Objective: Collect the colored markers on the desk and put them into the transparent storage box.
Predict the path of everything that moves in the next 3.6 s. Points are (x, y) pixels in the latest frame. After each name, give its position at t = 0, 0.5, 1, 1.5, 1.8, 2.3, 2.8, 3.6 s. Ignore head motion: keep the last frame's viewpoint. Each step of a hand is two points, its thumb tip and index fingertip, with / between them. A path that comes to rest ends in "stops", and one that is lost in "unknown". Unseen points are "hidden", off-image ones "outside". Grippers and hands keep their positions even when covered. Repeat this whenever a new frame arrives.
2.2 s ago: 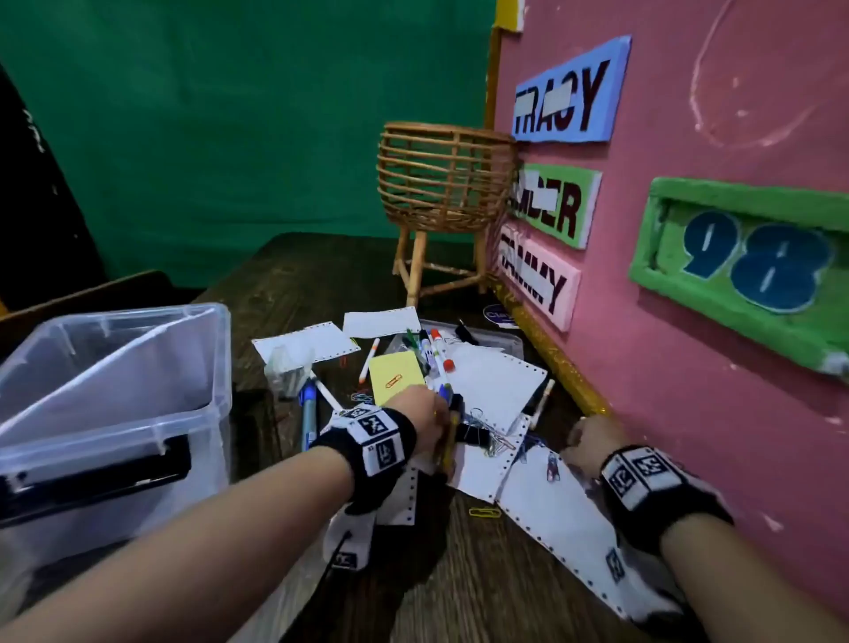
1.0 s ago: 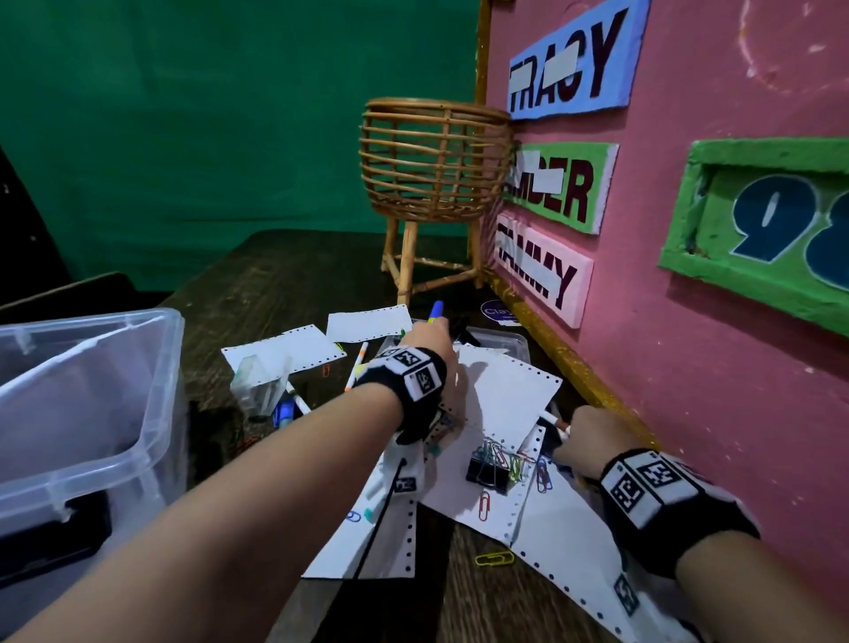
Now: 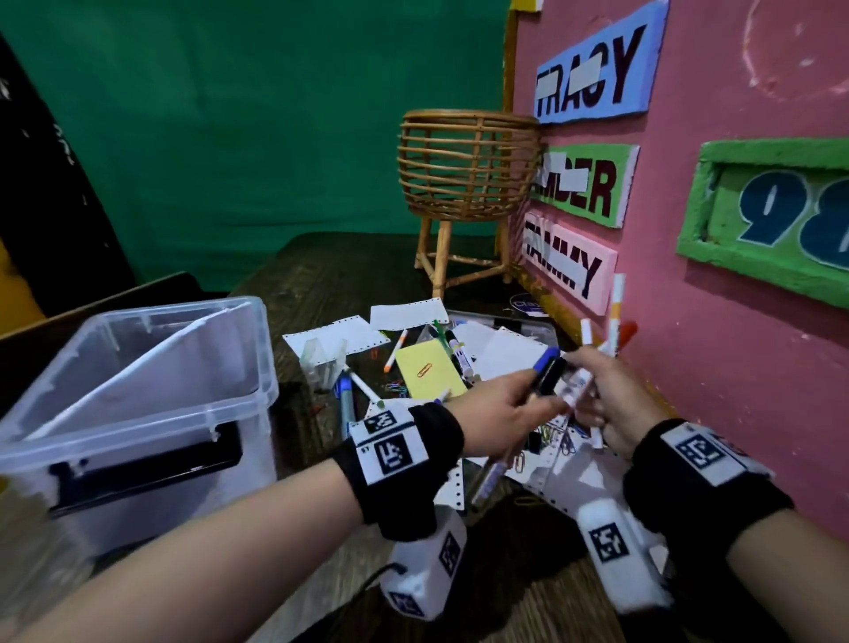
yellow marker with blue cap: (531, 391) (557, 348) (583, 409) (593, 414) (586, 414) (583, 420) (541, 417) (511, 440)
white marker with yellow band: (614, 322) (602, 330) (655, 346) (639, 347) (625, 346) (612, 349) (581, 340) (539, 358)
red-capped marker: (584, 377) (580, 372) (613, 395) (611, 418) (604, 415) (601, 425) (563, 378) (526, 380)
black-capped marker: (459, 355) (459, 355) (487, 350) (519, 344) (542, 340) (561, 421) (507, 396) (491, 409)
white marker with teal band: hidden hidden (483, 434) (483, 434) (483, 434) (488, 436) (487, 358) (492, 358)
left hand: (561, 396)/(555, 396) (565, 355)/(551, 352) (498, 351)/(485, 341) (475, 386)/(461, 374) (537, 369)/(522, 347) (481, 443)/(449, 453) (526, 347)/(524, 382) (537, 390)/(530, 385)
right hand: (561, 351)/(565, 368) (531, 335)/(527, 359) (583, 359)/(590, 369) (569, 363)/(582, 374) (554, 348)/(556, 367) (546, 375)/(549, 382) (504, 389)/(501, 378) (484, 433)/(500, 359)

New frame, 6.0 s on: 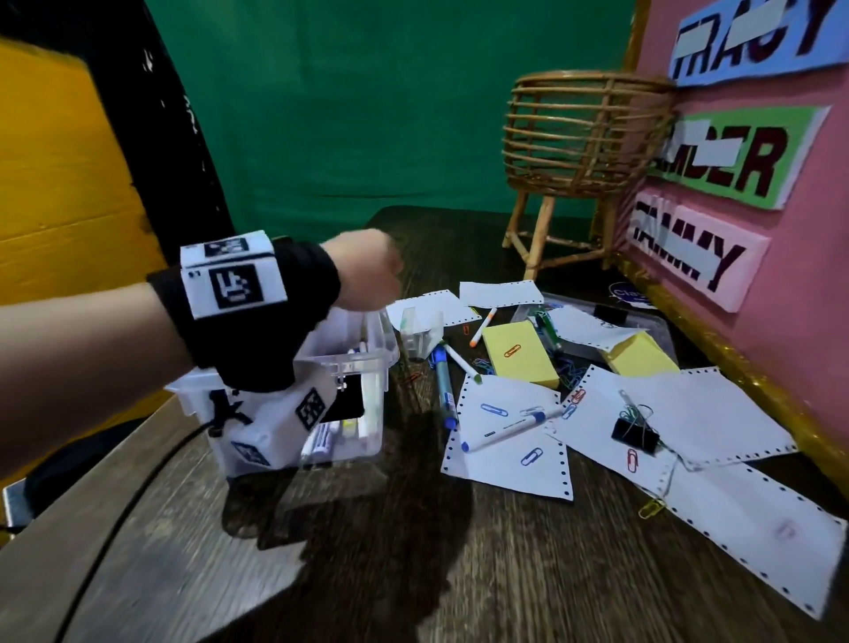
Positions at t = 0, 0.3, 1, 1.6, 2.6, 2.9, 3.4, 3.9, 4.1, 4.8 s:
thick gray marker with blue cap: (444, 387) (444, 387) (444, 387) (463, 314) (557, 292) (640, 314) (666, 347) (686, 325) (673, 328) (696, 345)
white marker with blue band: (512, 428) (512, 428) (646, 365) (667, 352) (647, 377) (626, 366) (602, 428) (638, 274) hidden hidden
white marker with green band: (462, 362) (462, 362) (462, 362) hidden (586, 326) (585, 321) (584, 311) (622, 296) (637, 290) (656, 332)
green pen: (548, 330) (548, 330) (548, 330) (548, 330) hidden hidden hidden hidden (552, 322) (607, 298)

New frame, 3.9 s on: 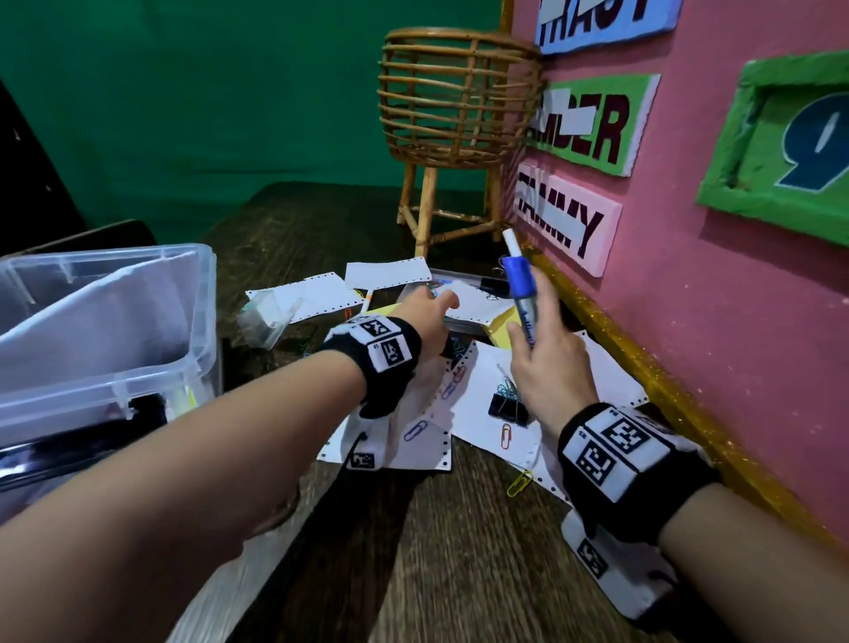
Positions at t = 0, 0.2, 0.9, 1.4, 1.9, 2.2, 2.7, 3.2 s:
thick gray marker with blue cap: (524, 298) (510, 303) (541, 317) (556, 299) (549, 305) (541, 307) (502, 288) (529, 298)
white marker with blue band: (512, 245) hidden hidden hidden (501, 396) hidden hidden hidden
white marker with green band: (480, 269) (495, 262) (520, 304) (526, 272) (516, 282) (515, 283) (490, 288) (509, 253)
green pen: hidden (433, 300) (478, 271) (528, 317) (526, 328) (518, 330) (508, 339) (518, 321)
white marker with orange cap: (366, 302) (366, 302) (366, 302) (366, 302) (366, 302) (365, 302) (391, 280) (425, 250)
left hand: (441, 329)/(451, 304) (453, 331)/(444, 319) (419, 293)/(436, 292) (483, 373)/(478, 361) (368, 315)/(362, 304) (351, 337)/(345, 323) (329, 323)/(298, 314) (392, 304)/(399, 302)
right hand: (509, 319)/(526, 264) (494, 327)/(516, 251) (502, 332)/(499, 318) (497, 308)/(503, 333) (502, 320)/(500, 337) (499, 324)/(497, 332) (475, 356)/(504, 256) (472, 321)/(504, 328)

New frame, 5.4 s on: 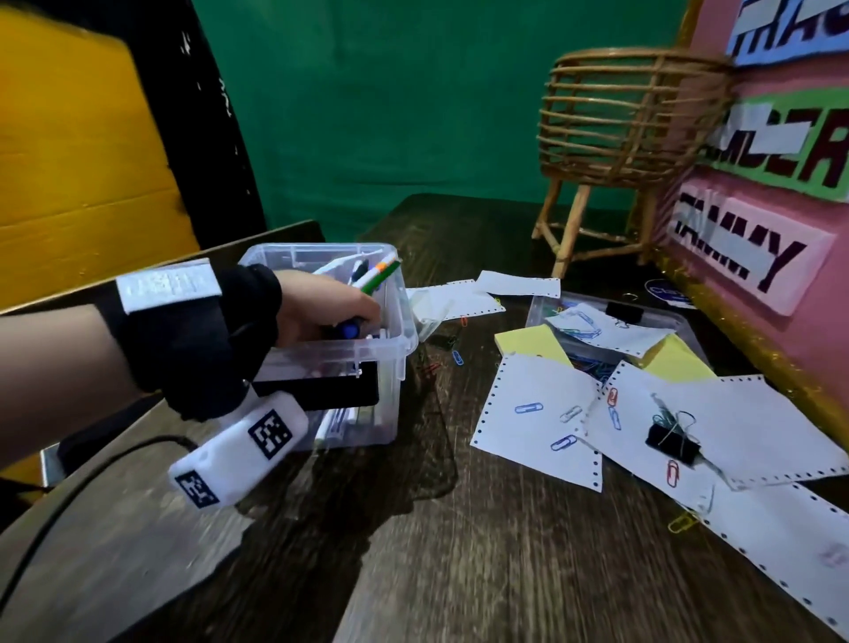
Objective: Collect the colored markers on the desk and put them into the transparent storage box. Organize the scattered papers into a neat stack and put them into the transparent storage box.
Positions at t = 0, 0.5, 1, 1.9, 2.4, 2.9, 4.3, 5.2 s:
thick gray marker with blue cap: (349, 327) (387, 328) (381, 335) hidden hidden hidden hidden hidden
white perforated paper sheet: (541, 419) (541, 419) (554, 417) (568, 340) (612, 293) (665, 382) (698, 356) (658, 313)
white perforated paper sheet: (639, 431) (639, 431) (639, 431) (639, 431) (677, 412) (692, 447) hidden hidden
white perforated paper sheet: (749, 427) (749, 427) (749, 427) (749, 427) (763, 380) (695, 376) hidden hidden
white perforated paper sheet: (783, 544) (783, 544) (783, 544) (763, 550) (760, 261) (651, 299) hidden hidden
left hand: (370, 326)/(355, 326) (386, 327)/(367, 327) (561, 423)/(531, 384) (539, 327)/(562, 311) (640, 341)/(595, 295) (625, 336)/(592, 327) (610, 324)/(624, 333) (602, 320)/(623, 311)

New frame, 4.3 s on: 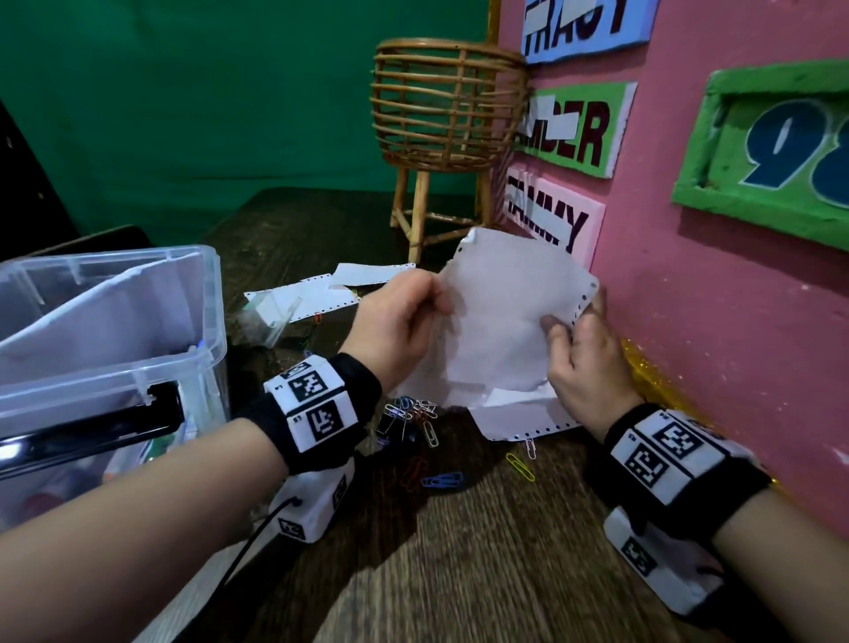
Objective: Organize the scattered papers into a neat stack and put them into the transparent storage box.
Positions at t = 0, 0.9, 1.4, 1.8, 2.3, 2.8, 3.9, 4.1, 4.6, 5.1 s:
white perforated paper sheet: (504, 318) (462, 285) (508, 327) (558, 323) (582, 306) (596, 276) hidden hidden hidden hidden
white perforated paper sheet: hidden hidden hidden (467, 306) (454, 303) (498, 266) (538, 295) (540, 296) (545, 296) hidden
white perforated paper sheet: (301, 298) (301, 298) (301, 298) (301, 298) (301, 298) (301, 298) (342, 301) (348, 302) (358, 281) (540, 262)
left hand: (426, 301)/(441, 308) (413, 299)/(437, 287) (446, 311)/(466, 299) (431, 322)/(441, 308) (448, 342)/(474, 322) (455, 228)/(456, 213) unknown
right hand: (548, 318)/(578, 271) (538, 352)/(533, 353) (554, 307)/(566, 287) (603, 324)/(594, 250) (584, 333)/(590, 279) (542, 307)/(596, 265) (574, 317)/(547, 275) (572, 310)/(548, 272) (563, 309)/(551, 269) (546, 279)/(556, 276)

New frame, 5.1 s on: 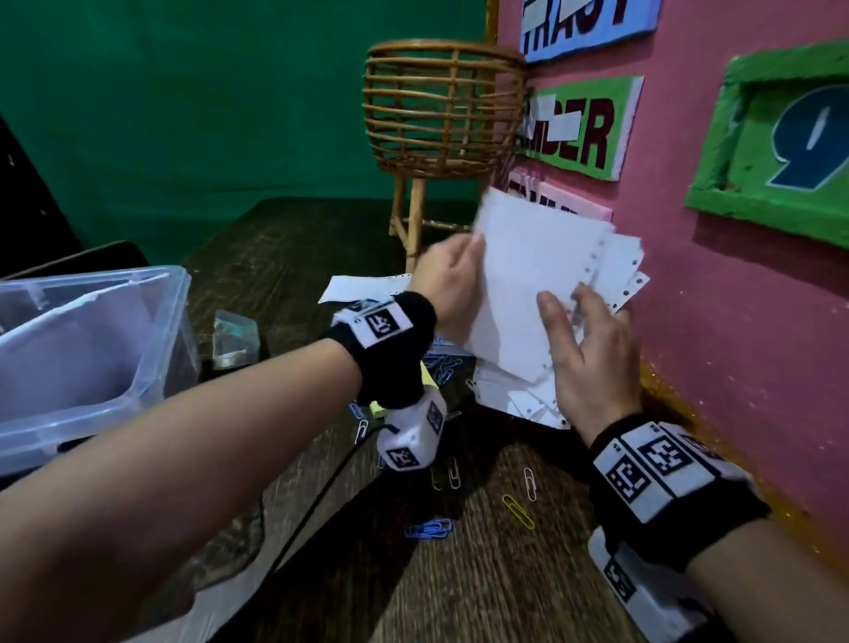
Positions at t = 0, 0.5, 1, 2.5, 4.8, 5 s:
white perforated paper sheet: (533, 282) (552, 323) (535, 325) (403, 341) hidden hidden
white perforated paper sheet: (365, 288) (365, 288) (384, 285) hidden hidden hidden
left hand: (480, 235)/(488, 250) (389, 311)/(391, 290) (393, 318)/(397, 302) (332, 243)/(289, 215) unknown
right hand: (544, 298)/(556, 292) (562, 329)/(604, 231) (547, 326)/(535, 282) (486, 266)/(447, 281) unknown

